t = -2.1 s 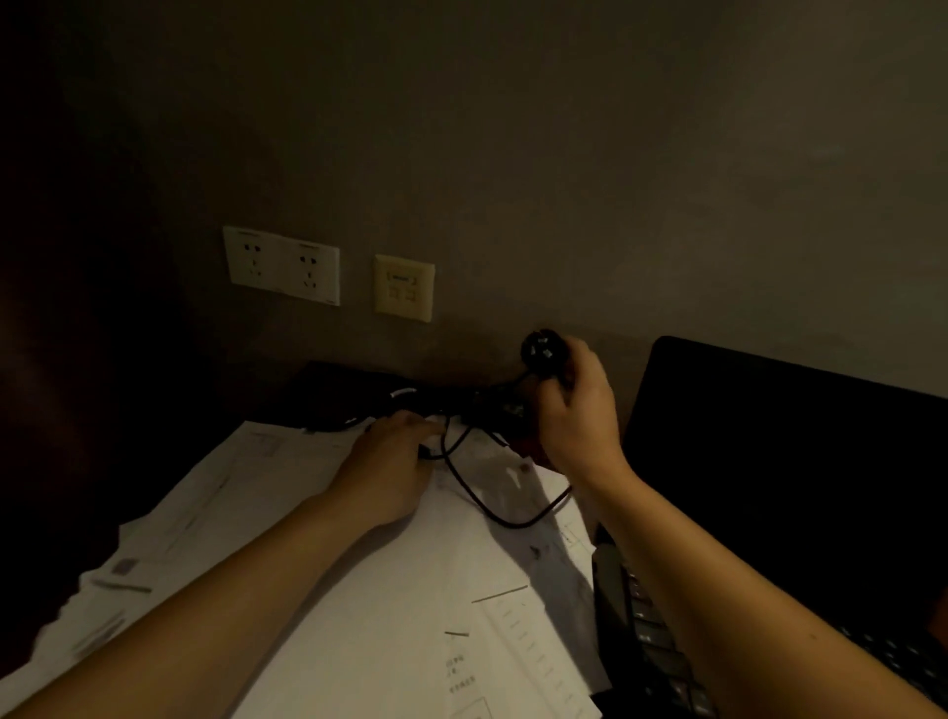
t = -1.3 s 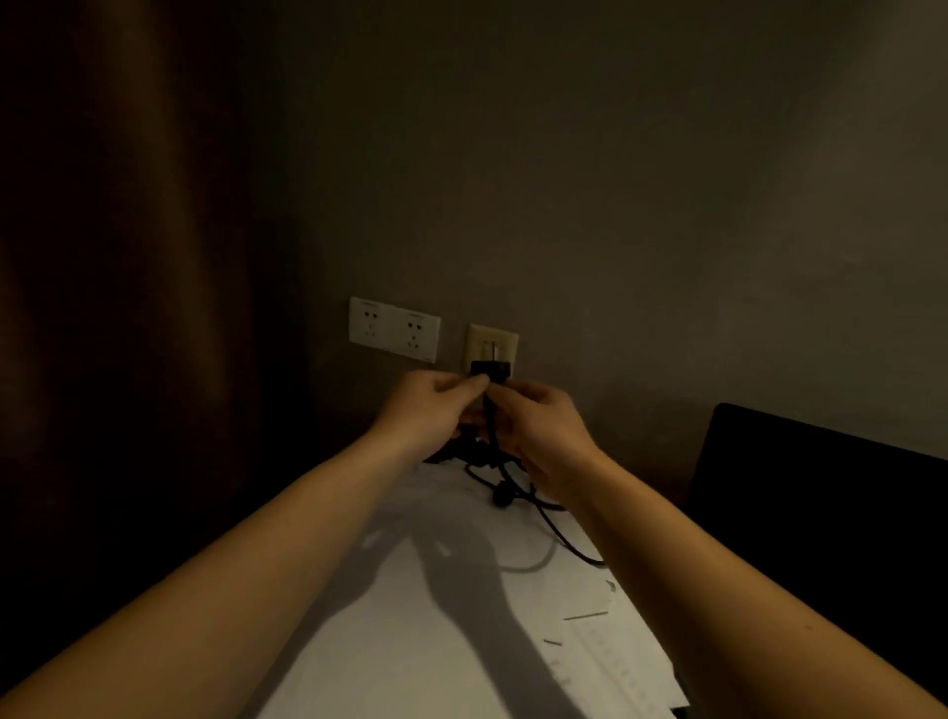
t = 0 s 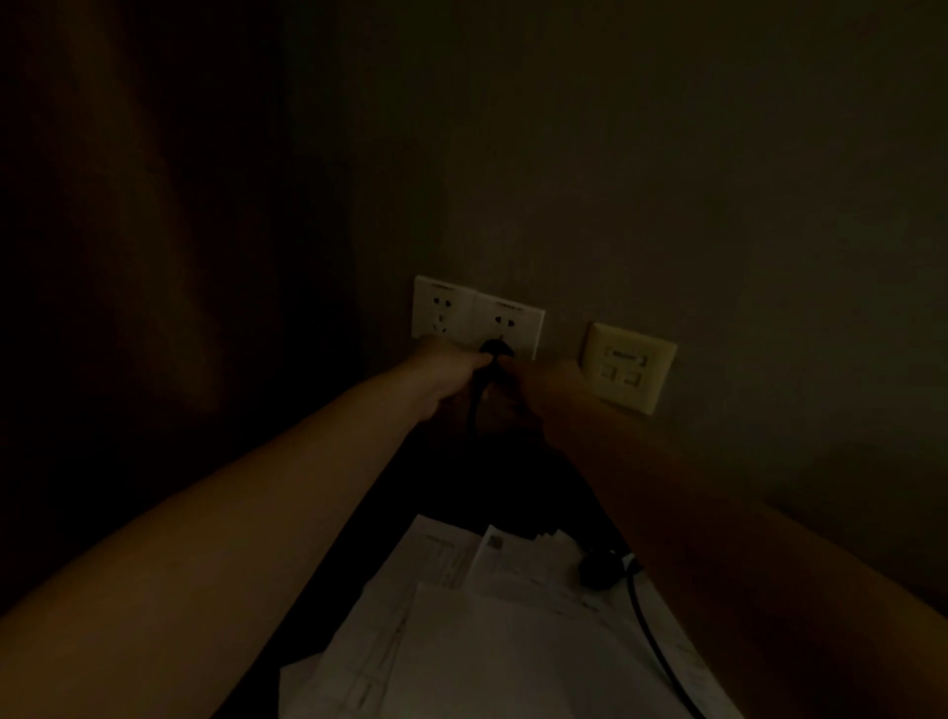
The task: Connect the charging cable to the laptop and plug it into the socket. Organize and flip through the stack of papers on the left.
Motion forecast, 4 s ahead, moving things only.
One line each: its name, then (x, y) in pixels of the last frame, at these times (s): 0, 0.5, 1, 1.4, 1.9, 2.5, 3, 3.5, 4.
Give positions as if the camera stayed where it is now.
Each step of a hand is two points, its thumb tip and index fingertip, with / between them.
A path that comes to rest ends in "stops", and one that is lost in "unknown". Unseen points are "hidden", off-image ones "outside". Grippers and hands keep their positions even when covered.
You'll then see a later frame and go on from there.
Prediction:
bundle of printed white sheets: (511, 667) (511, 667) (511, 667) (511, 667) (511, 667) outside outside outside (592, 683)
left hand: (491, 356)/(483, 371) (495, 347)/(483, 353) (500, 342)/(492, 359) (471, 418)/(471, 402) outside outside outside outside outside
right hand: (496, 357)/(504, 381) (498, 351)/(503, 357) (517, 344)/(520, 365) (603, 424)/(602, 461) outside outside/(742, 682) outside outside outside

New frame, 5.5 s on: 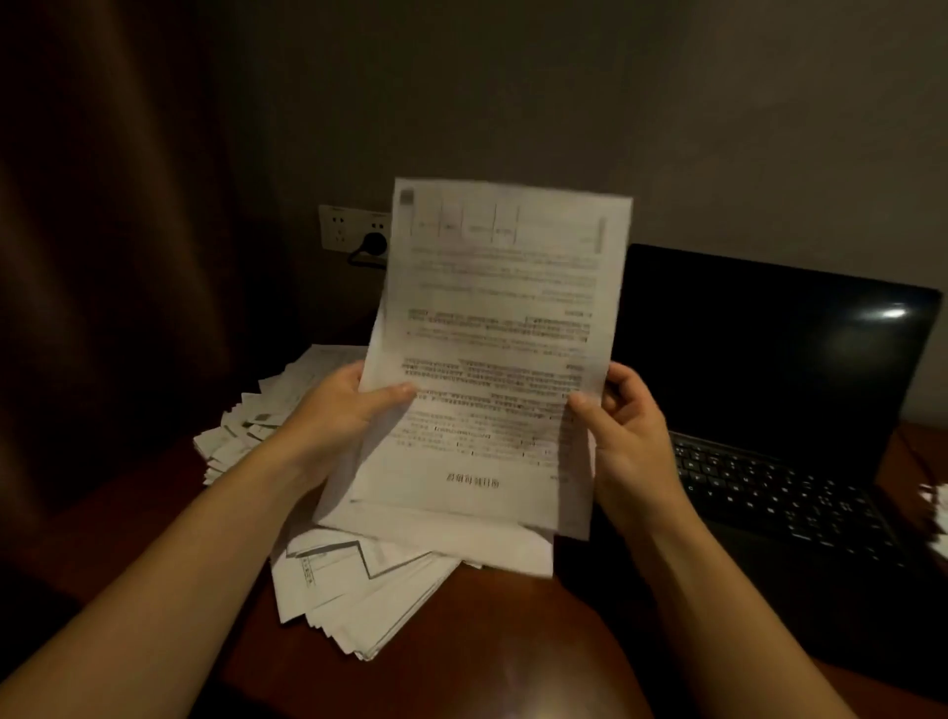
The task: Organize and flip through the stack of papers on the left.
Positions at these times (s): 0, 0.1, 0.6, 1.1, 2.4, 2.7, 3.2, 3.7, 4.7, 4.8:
bundle of printed white sheets: (492, 363) (499, 321) (486, 349) (523, 412) (697, 502) (789, 573) (787, 581) (812, 537) stops
bundle of printed white sheets: hidden hidden hidden hidden (408, 410) (408, 410) (408, 410) (408, 410) (375, 454) (370, 465)
left hand: (414, 380)/(416, 366) (406, 347)/(407, 335) (425, 391)/(428, 380) (471, 333)/(487, 289) (644, 473)/(662, 435) (750, 533)/(768, 481) (777, 554)/(737, 507) (595, 497)/(570, 442) (394, 423)/(383, 412) (403, 441)/(411, 412)
right hand: (570, 390)/(573, 369) (573, 364)/(581, 341) (537, 384)/(588, 328) (542, 327)/(558, 333) (812, 515)/(830, 466) (941, 591)/(937, 555) (934, 579)/(929, 566) (660, 521)/(663, 479) (475, 457)/(483, 435) (474, 455)/(481, 436)

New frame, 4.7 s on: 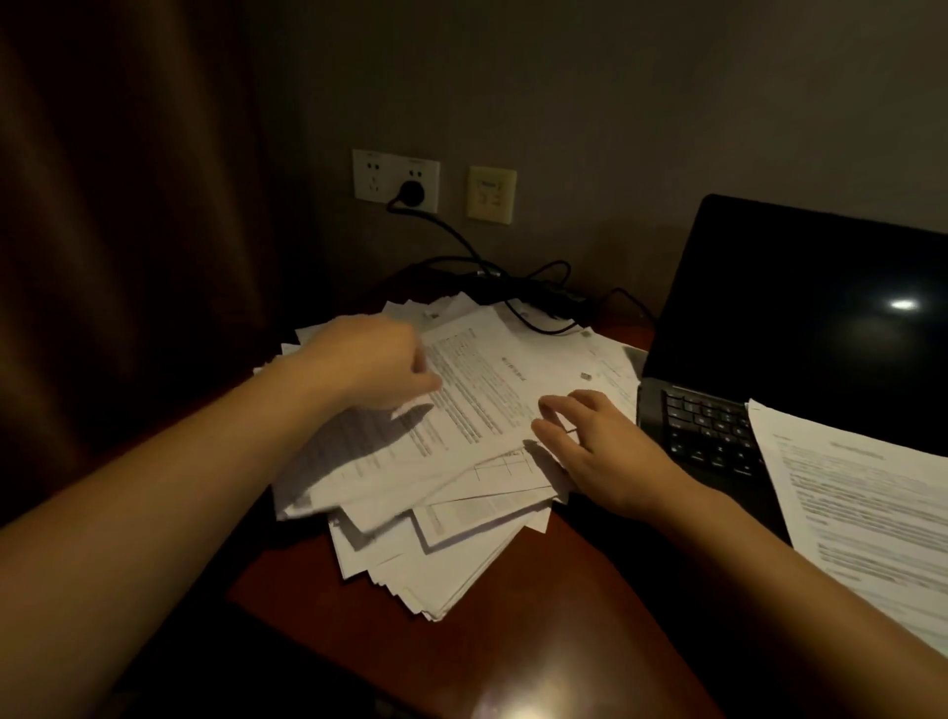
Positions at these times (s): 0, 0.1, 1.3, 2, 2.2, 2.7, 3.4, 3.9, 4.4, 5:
bundle of printed white sheets: (422, 412) (418, 423) (474, 435) (466, 438) (468, 437) (467, 438) (466, 437) (470, 436) (465, 436) (461, 435)
left hand: (445, 380)/(430, 369) (455, 400)/(459, 371) (522, 511)/(506, 424) (491, 471)/(499, 385) (451, 449)/(510, 390) (493, 464)/(500, 439) (513, 527)/(513, 434) (512, 512)/(514, 437) (454, 448)/(499, 387) (449, 449)/(493, 413)
right hand: (535, 419)/(537, 397) (533, 417)/(535, 398) (562, 494)/(576, 400) (571, 460)/(576, 404) (567, 510)/(571, 405) (554, 474)/(569, 400) (542, 485)/(568, 404) (564, 475)/(578, 397) (567, 456)/(581, 407) (535, 503)/(554, 403)

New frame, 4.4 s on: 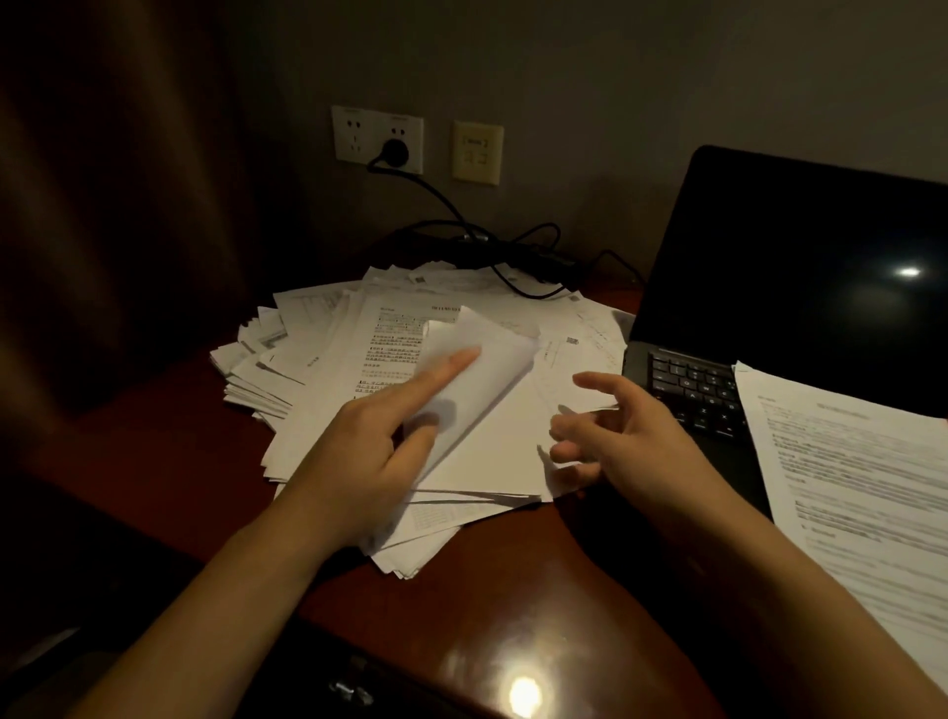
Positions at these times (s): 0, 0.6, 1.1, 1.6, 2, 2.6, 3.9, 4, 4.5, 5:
bundle of printed white sheets: (441, 400) (440, 399) (452, 400) (457, 400) (458, 399) (457, 400) (474, 402) (475, 402) (473, 402) (517, 413)
left hand: (431, 413)/(475, 348) (425, 414)/(472, 377) (490, 488)/(491, 395) (437, 408)/(458, 329) (483, 462)/(489, 413) (442, 416)/(481, 362) (469, 442)/(447, 315) (474, 446)/(463, 323) (495, 498)/(505, 413) (507, 487)/(469, 319)
right hand: (549, 420)/(566, 371) (515, 467)/(537, 367) (530, 431)/(563, 342) (546, 450)/(564, 354) (532, 428)/(560, 356) (543, 441)/(567, 354) (592, 364)/(557, 397) (596, 361)/(558, 402) (544, 459)/(561, 395) (606, 346)/(552, 379)

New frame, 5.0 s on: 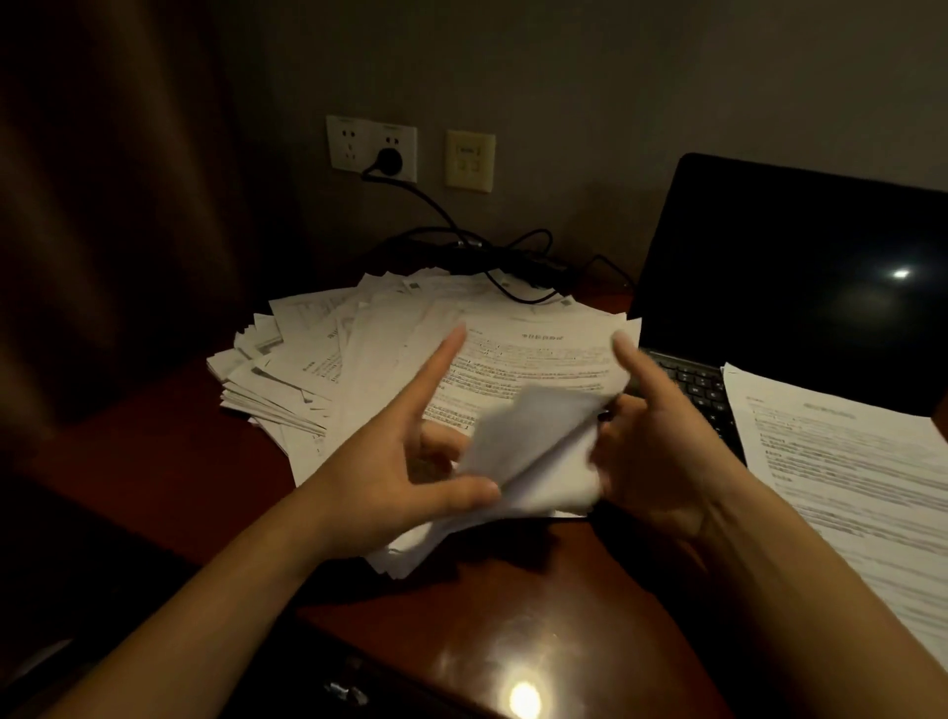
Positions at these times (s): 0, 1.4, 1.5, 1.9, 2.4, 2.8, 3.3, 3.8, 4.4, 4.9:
bundle of printed white sheets: (504, 415) (538, 271) (542, 282) (708, 384) (922, 532) (888, 538) (882, 503) stops
bundle of printed white sheets: hidden (396, 370) (396, 370) (396, 370) (396, 370) (396, 370) (396, 370) (396, 370) (454, 394) (523, 394)
left hand: (494, 488)/(456, 324) (459, 321)/(452, 289) (466, 320)/(464, 282) (598, 344)/(628, 305) (795, 459)/(842, 409) (808, 484)/(794, 441) (802, 493)/(765, 440) (519, 437)/(503, 390) (498, 499)/(484, 394) (387, 351)/(374, 312)
right hand: (591, 349)/(540, 382) (589, 346)/(613, 302) (607, 339)/(625, 303) (825, 391)/(819, 367) outside outside outside (586, 434)/(576, 425) (514, 415)/(553, 370) (604, 426)/(602, 407)

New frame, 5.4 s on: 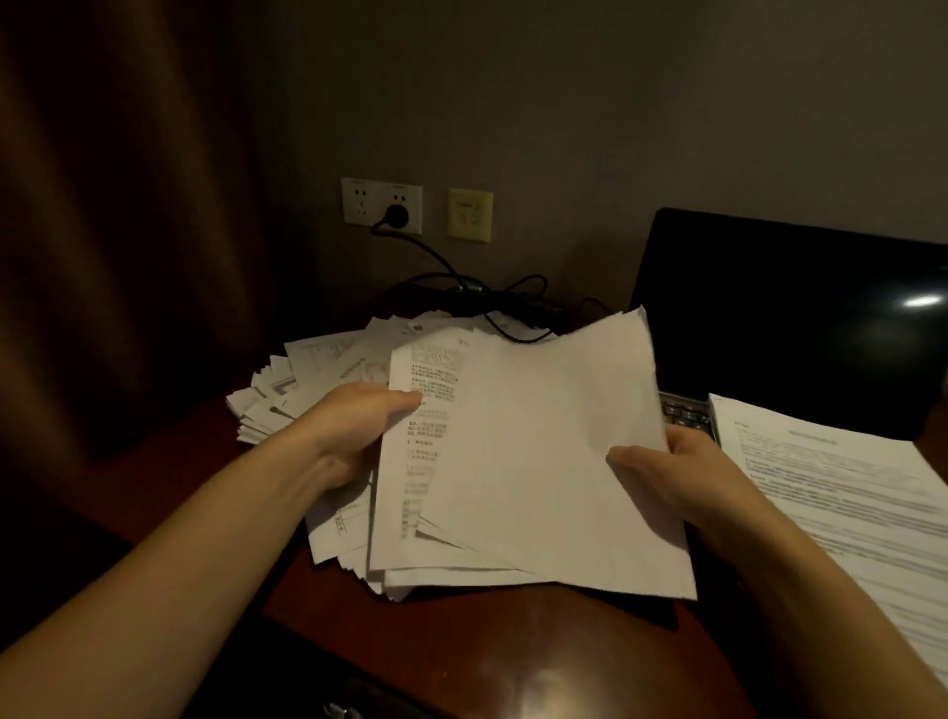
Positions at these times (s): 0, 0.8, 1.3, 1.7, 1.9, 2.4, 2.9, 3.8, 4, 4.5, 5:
bundle of printed white sheets: (526, 457) (525, 405) (539, 456) (549, 330) (559, 307) (536, 321) (534, 391) (909, 562) (915, 574) stops
left hand: (423, 400)/(430, 406) (494, 300)/(528, 299) (495, 418)/(485, 372) (474, 331)/(476, 311) (479, 329)/(468, 297) (476, 393)/(471, 362) (492, 395)/(480, 342) (780, 509)/(799, 426) (789, 521)/(802, 462) (794, 516)/(755, 462) (584, 470)/(547, 417)
right hand: (607, 451)/(609, 444) (692, 380)/(617, 424) (614, 459)/(609, 434) (626, 396)/(629, 369) (616, 391)/(629, 358) (590, 401)/(627, 361) (586, 413)/(619, 351) outside outside outside (643, 481)/(643, 460)

